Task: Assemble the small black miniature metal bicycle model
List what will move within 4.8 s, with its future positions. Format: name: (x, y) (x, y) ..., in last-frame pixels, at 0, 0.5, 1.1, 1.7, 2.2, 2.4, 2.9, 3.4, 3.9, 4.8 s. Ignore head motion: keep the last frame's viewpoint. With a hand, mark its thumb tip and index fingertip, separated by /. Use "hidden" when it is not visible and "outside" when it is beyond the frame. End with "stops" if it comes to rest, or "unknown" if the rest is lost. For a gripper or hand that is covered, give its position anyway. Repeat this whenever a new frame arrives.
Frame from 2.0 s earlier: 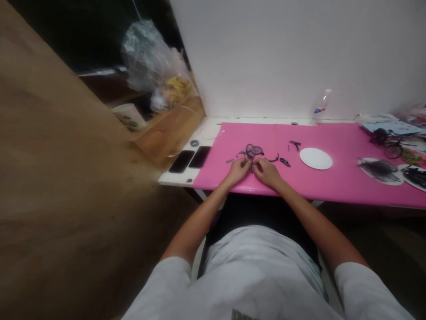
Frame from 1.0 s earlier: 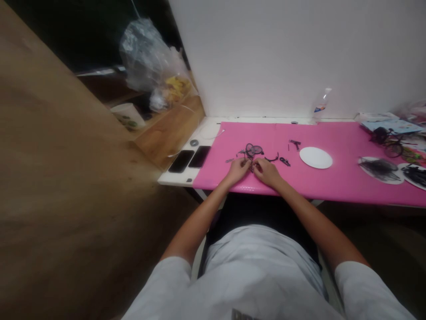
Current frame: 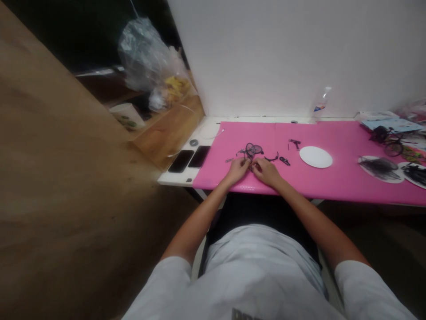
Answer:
right hand: (253, 168)/(252, 166) (253, 167)/(252, 166) (257, 162)/(257, 162) (256, 161)/(258, 164) stops

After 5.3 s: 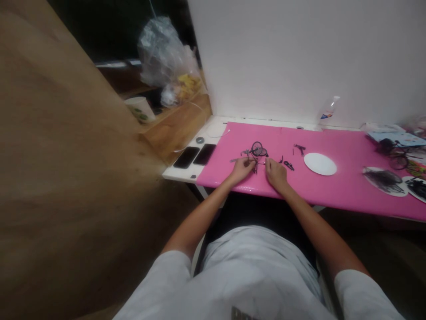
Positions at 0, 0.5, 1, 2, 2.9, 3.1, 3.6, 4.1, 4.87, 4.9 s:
miniature black bicycle frame with wheel: (256, 157) (255, 158) (254, 157) (254, 157) (242, 153) (241, 152) (243, 153) (244, 154) (250, 156) (250, 156)
small thin screwdriver: (263, 164) (262, 163) (262, 162) (263, 163) (289, 159) stops
small black chain loop: hidden hidden hidden hidden (251, 165) (251, 165) (254, 168) (259, 166) (263, 163) (263, 163)
left hand: (255, 163)/(257, 161) (254, 163)/(257, 160) (255, 163)/(257, 162) (254, 161)/(256, 161) (248, 156)/(246, 155) (249, 156)/(247, 155) (252, 155)/(248, 155) (252, 156)/(248, 155) (256, 163)/(253, 159) (256, 164)/(254, 160)
right hand: (267, 160)/(267, 167) (262, 161)/(262, 163) (263, 161)/(265, 166) (267, 160)/(267, 166) (287, 154)/(287, 156) (269, 160)/(267, 161) (256, 172)/(255, 171) (264, 167)/(261, 168) (266, 161)/(264, 160) (266, 161)/(264, 160)

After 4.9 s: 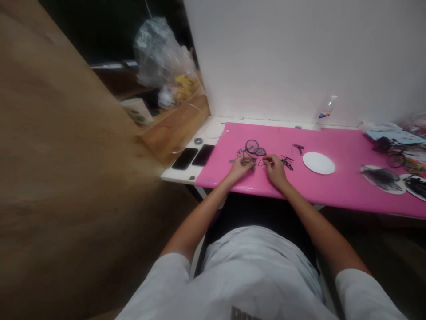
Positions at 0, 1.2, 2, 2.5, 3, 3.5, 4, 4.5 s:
small thin screwdriver: (288, 158) (288, 158) (288, 158) (288, 158) (288, 158) (287, 158) (287, 157) (262, 159)
right hand: (265, 160)/(263, 159) (260, 165)/(259, 163) (254, 170)/(255, 170) (255, 168)/(256, 169) (256, 166)/(257, 168) (288, 155)/(287, 153) (288, 151)/(285, 152) (263, 161)/(260, 160)

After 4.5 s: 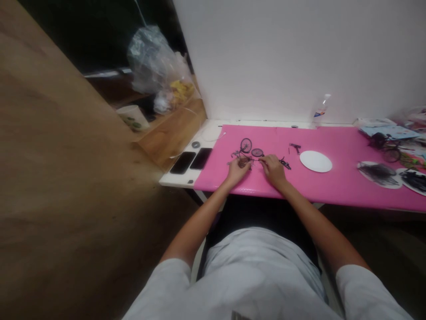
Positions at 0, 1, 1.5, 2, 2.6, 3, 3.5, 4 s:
right hand: (260, 161)/(257, 161) (259, 165)/(254, 165) (260, 166)/(256, 163) (258, 164)/(261, 170) (259, 167)/(258, 166) stops

